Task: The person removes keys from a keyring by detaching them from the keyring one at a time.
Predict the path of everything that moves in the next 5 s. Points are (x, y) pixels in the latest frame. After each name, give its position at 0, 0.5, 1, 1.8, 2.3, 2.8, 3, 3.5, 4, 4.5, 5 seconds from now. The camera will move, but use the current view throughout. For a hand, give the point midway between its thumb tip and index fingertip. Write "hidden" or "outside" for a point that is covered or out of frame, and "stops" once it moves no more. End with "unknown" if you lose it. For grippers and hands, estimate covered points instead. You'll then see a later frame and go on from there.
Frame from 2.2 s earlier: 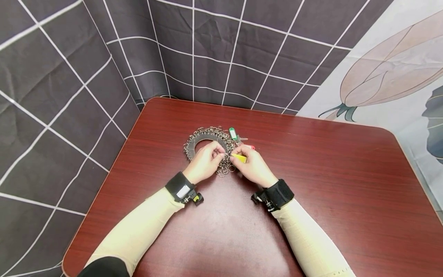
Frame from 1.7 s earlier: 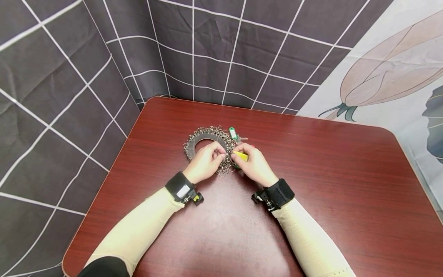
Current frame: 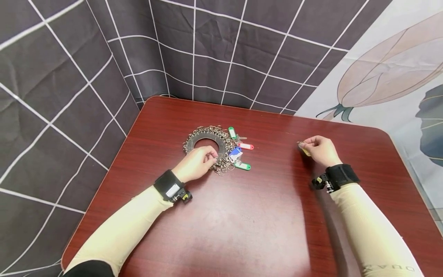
key with yellow tag: (305, 150) (314, 154) (316, 156) stops
left hand: (218, 159) (218, 159) (217, 158) (216, 155) (221, 155) (230, 157) (229, 160) (229, 162) (229, 164) stops
right hand: (307, 145) (316, 148) (319, 150) (320, 152) (305, 142) (260, 153) (248, 160) (239, 165) (243, 169) (245, 167) (244, 165)

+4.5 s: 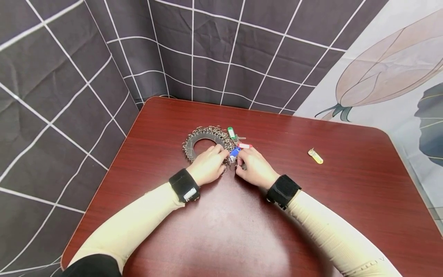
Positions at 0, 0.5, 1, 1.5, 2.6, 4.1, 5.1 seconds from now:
left hand: (229, 162) (230, 165) (232, 165) (232, 159) (230, 158) (230, 159) (231, 152)
right hand: (244, 167) (243, 165) (242, 163) (240, 164) (236, 162) (236, 158) (237, 157)

